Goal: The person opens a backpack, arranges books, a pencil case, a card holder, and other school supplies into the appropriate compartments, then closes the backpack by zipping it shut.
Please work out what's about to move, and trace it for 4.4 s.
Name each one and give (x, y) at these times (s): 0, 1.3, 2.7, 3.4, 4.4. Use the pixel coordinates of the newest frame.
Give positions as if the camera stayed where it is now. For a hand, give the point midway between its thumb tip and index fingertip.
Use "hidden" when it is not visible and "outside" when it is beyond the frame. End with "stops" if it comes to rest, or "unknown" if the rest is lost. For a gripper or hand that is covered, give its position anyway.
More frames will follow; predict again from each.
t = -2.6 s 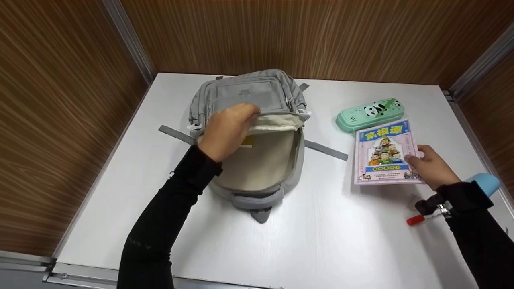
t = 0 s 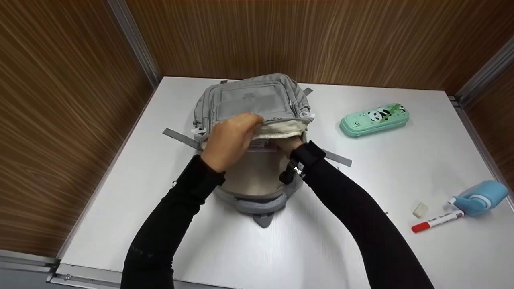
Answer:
left hand: (266, 124) (269, 187) (263, 171) (281, 174) (256, 153)
right hand: (271, 133) (305, 164) (303, 183) (323, 168) (300, 184)

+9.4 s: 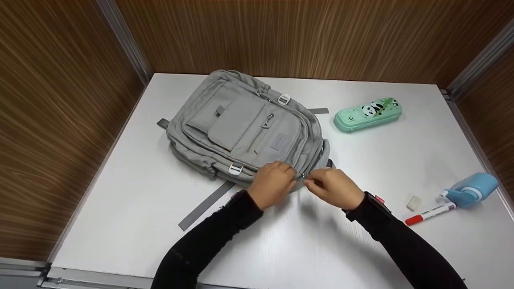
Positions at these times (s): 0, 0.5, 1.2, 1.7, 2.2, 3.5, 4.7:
gray backpack: (245, 132) (246, 129) (245, 135) (245, 134) (246, 134) (247, 139) (249, 143)
left hand: (298, 176) (301, 176) (271, 188) (238, 181) (239, 176) (291, 182) (253, 201)
right hand: (312, 182) (320, 168) (333, 159) (330, 164) (320, 179) (317, 167) (323, 158)

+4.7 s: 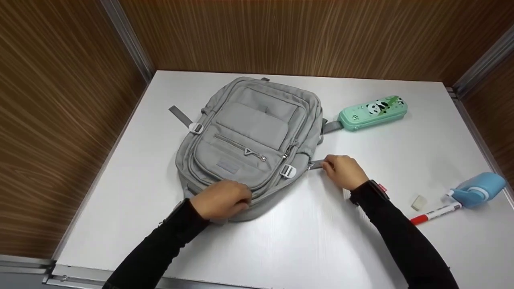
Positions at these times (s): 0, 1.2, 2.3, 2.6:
gray backpack: (251, 144) (255, 145) (261, 143) (261, 143)
left hand: (250, 205) (248, 193) (284, 203) (280, 203)
right hand: (326, 163) (299, 171) (317, 128) (320, 132)

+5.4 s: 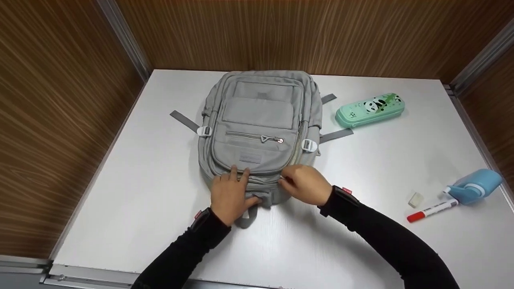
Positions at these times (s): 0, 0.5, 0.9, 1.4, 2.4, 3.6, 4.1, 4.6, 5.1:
left hand: (259, 182) (267, 184) (238, 177) (249, 177) (277, 177) (236, 142) (245, 151) (257, 161) (269, 170)
right hand: (288, 179) (294, 173) (308, 169) (302, 173) (283, 186) (313, 180) (308, 185) (290, 183) (285, 177)

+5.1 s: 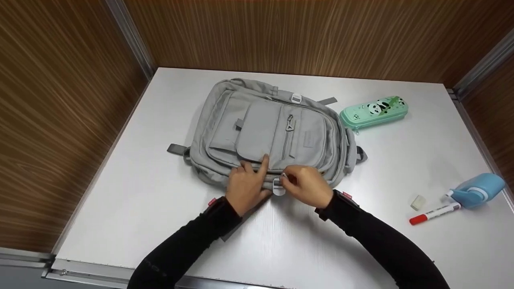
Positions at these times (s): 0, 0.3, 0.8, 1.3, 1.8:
left hand: (272, 171) (245, 164) (244, 166) (248, 170) (267, 176)
right hand: (289, 178) (297, 175) (274, 173) (262, 180) (319, 137)

